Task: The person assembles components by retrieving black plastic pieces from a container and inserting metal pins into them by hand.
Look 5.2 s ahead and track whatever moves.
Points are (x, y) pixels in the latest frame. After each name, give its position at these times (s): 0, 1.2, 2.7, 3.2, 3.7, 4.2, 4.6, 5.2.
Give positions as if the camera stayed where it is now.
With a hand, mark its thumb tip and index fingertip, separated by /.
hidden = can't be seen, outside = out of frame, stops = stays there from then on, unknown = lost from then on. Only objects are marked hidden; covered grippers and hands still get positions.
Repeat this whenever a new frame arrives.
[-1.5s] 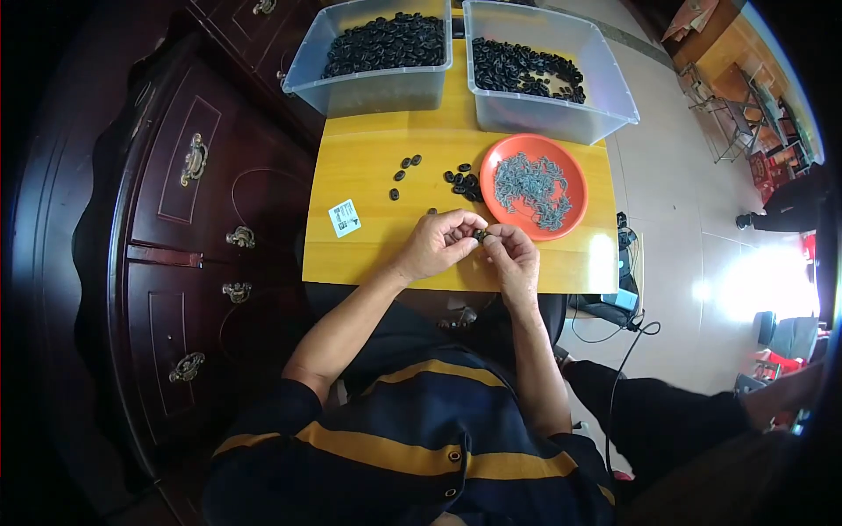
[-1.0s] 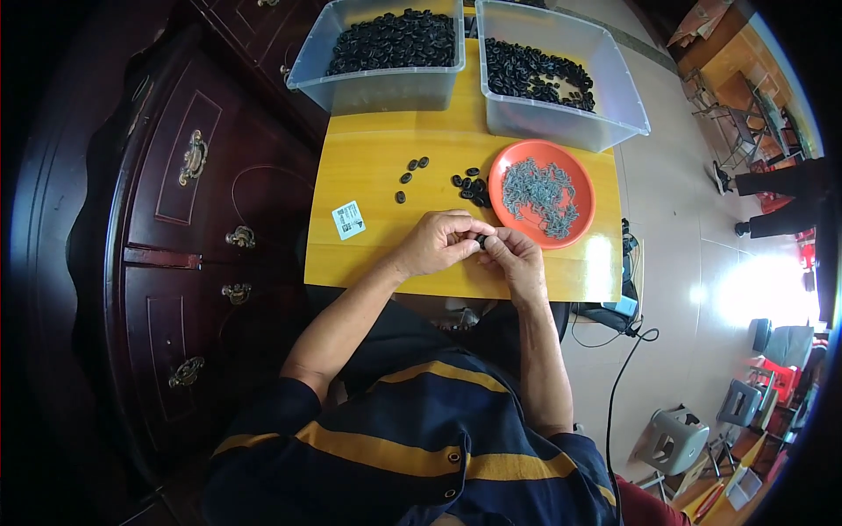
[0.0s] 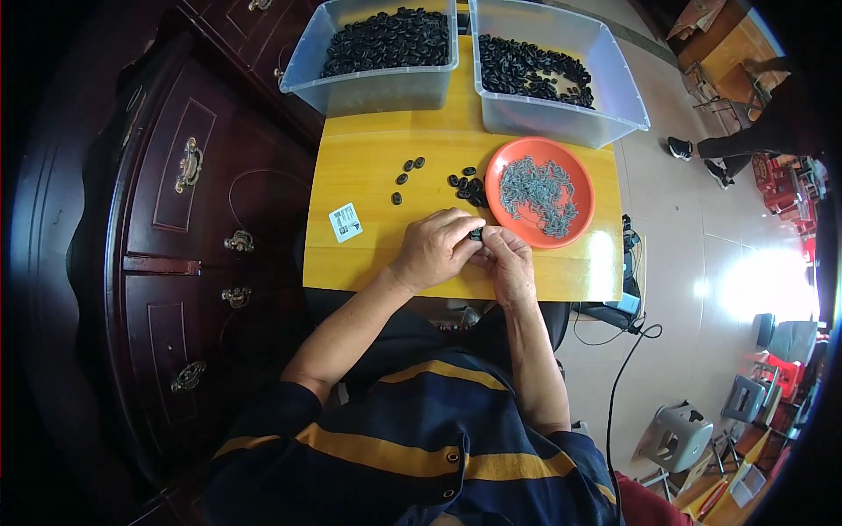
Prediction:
left hand: (476, 239)/(480, 222) (469, 244)/(474, 231) (451, 194)/(457, 175) (517, 208)/(514, 204) (530, 209)/(526, 206) (531, 208)/(529, 207) (549, 213)/(543, 216) (480, 167)/(487, 161)
right hand: (489, 229)/(477, 233) (480, 235)/(473, 244) (466, 238)/(463, 244) (451, 250)/(452, 246) (454, 253)/(454, 245) (457, 253)/(457, 248) (465, 257)/(469, 236) (487, 237)/(493, 220)

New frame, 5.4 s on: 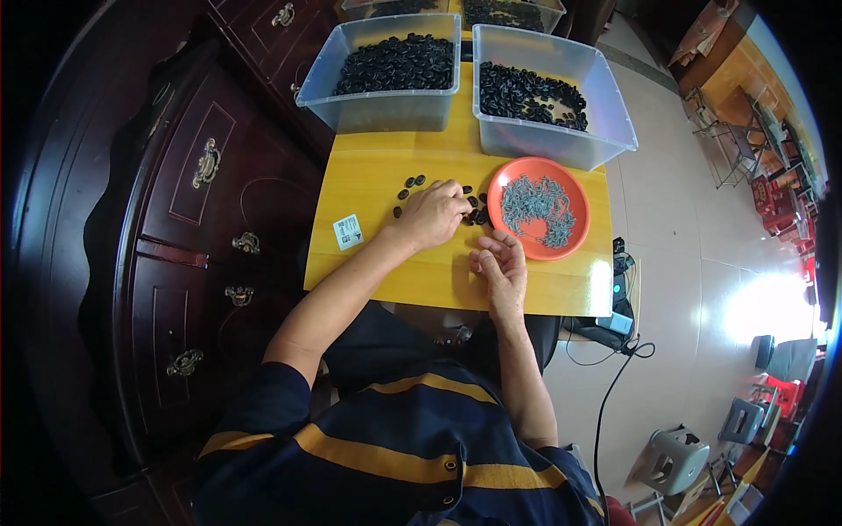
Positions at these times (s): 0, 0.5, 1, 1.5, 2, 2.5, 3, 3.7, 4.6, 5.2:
small metal pin: hidden hidden hidden hidden hidden hidden hidden (537, 230) (521, 214) (500, 246)
left hand: (459, 213)/(466, 211) (463, 216)/(470, 209) (474, 219)/(480, 210) (474, 237)/(469, 235) (463, 234)/(458, 231) (525, 235)/(523, 233) (523, 233)/(523, 232) (532, 225)/(535, 223) (518, 212)/(520, 216) (496, 244)/(495, 243)
right hand: (483, 253)/(491, 235) (500, 259)/(518, 237) (492, 266)/(517, 243) (490, 265)/(515, 239) (468, 266)/(483, 236) (474, 274)/(471, 269) (472, 275)/(470, 269) (473, 273)/(470, 268) (483, 254)/(478, 250) (506, 244)/(491, 247)

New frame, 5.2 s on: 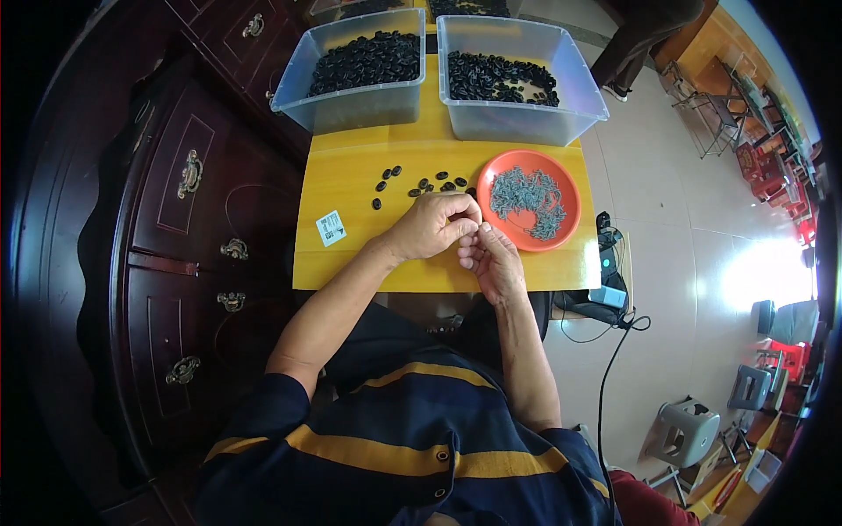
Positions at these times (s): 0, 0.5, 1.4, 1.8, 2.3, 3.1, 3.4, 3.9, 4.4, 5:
small metal pin: (480, 226) (483, 235) (484, 219) (482, 228) (478, 228) (470, 225) (471, 226) (469, 227) (446, 221) (402, 237)
left hand: (475, 224)/(474, 224) (478, 235)/(474, 231) (482, 219)/(476, 221) (477, 228)/(474, 226) (474, 230)/(467, 230) (466, 226)/(464, 227) (466, 226)/(464, 229) (467, 227)/(467, 233) (444, 221)/(442, 233) (400, 236)/(402, 241)
right hand: (486, 225)/(472, 229) (487, 235)/(480, 236) (518, 224)/(520, 222) (496, 228)/(486, 233) (481, 231)/(477, 237) (476, 230)/(473, 230) (476, 231)/(474, 234) (477, 225)/(470, 233) (516, 211)/(518, 213) (480, 223)/(479, 219)

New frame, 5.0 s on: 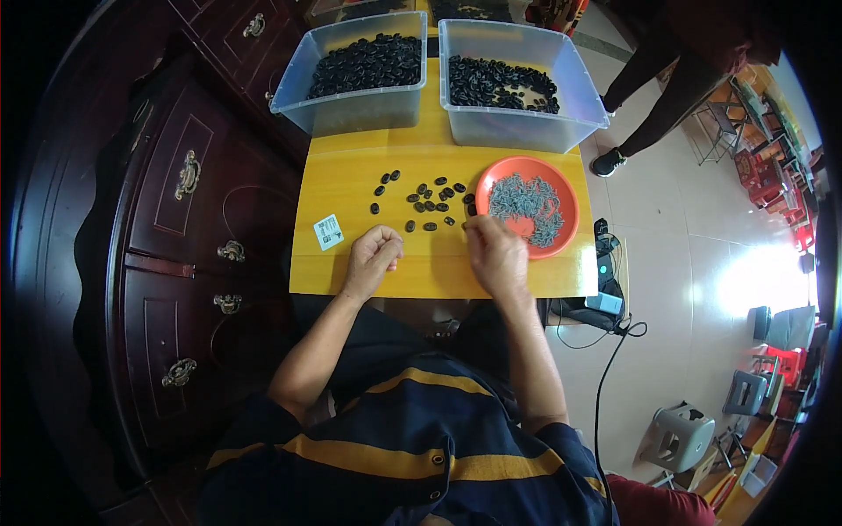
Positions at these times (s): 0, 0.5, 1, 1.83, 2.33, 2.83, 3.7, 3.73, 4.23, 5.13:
black oval plastic piece: (450, 221) (445, 220) (447, 230) (451, 249) (449, 249) (448, 249) (461, 245) stops
black oval plastic piece: (430, 226) (430, 226) (430, 226) (430, 226) (430, 226) (430, 226) (430, 226) (430, 226) (436, 228) (450, 242)
small metal pin: (400, 242) (404, 245) (405, 244) (443, 238) (443, 246) (444, 246) hidden hidden hidden hidden
left hand: (398, 241)/(400, 246) (401, 244)/(403, 248) (403, 244)/(404, 248) (439, 239)/(438, 238) (439, 245)/(437, 245) (439, 244)/(437, 246) (423, 233)/(425, 217) (425, 232)/(428, 217) (432, 230)/(431, 219) (444, 248)/(447, 232)
right hand: (479, 229)/(478, 226) (453, 224)/(459, 220) (447, 224)/(455, 220) (454, 248)/(454, 244) (451, 252)/(452, 245) (450, 252)/(451, 246) (462, 246)/(464, 239) stops

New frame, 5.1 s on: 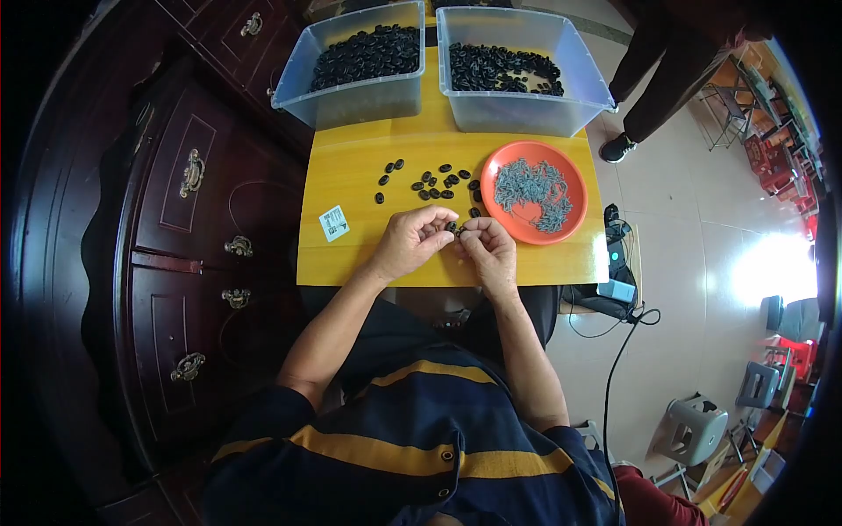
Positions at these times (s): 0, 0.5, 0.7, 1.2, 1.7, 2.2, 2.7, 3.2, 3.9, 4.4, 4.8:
left hand: (449, 235)/(452, 219) (453, 235)/(461, 221) (454, 238)/(463, 224) (461, 237)/(464, 215) (460, 237)/(465, 219) (459, 233)/(464, 219) (457, 234)/(463, 217) (459, 227)/(461, 215) (383, 183)/(390, 180) (393, 168)/(396, 163) (395, 202)/(397, 193)

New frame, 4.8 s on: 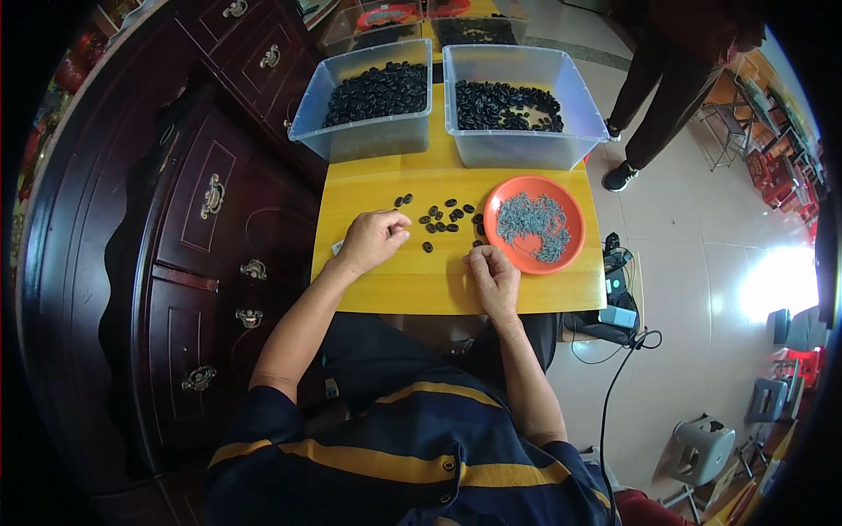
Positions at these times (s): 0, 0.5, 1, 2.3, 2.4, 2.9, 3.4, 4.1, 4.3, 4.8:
left hand: (404, 234)/(407, 226) (469, 242)/(475, 228) (447, 214)/(447, 212) (476, 263)/(471, 265) (477, 261)/(474, 264) (504, 244)/(504, 239) (533, 254)/(534, 251) (533, 244)/(532, 239) (529, 241)/(529, 236) (469, 241)/(472, 239)
right hand: (476, 253)/(473, 256) (498, 261)/(497, 253) (507, 266)/(513, 257) (487, 265)/(488, 260) (481, 268)/(482, 261) (486, 272)/(488, 273) (476, 281)/(475, 272) (482, 274)/(483, 274) (483, 276)/(483, 275) (489, 269)/(489, 261)

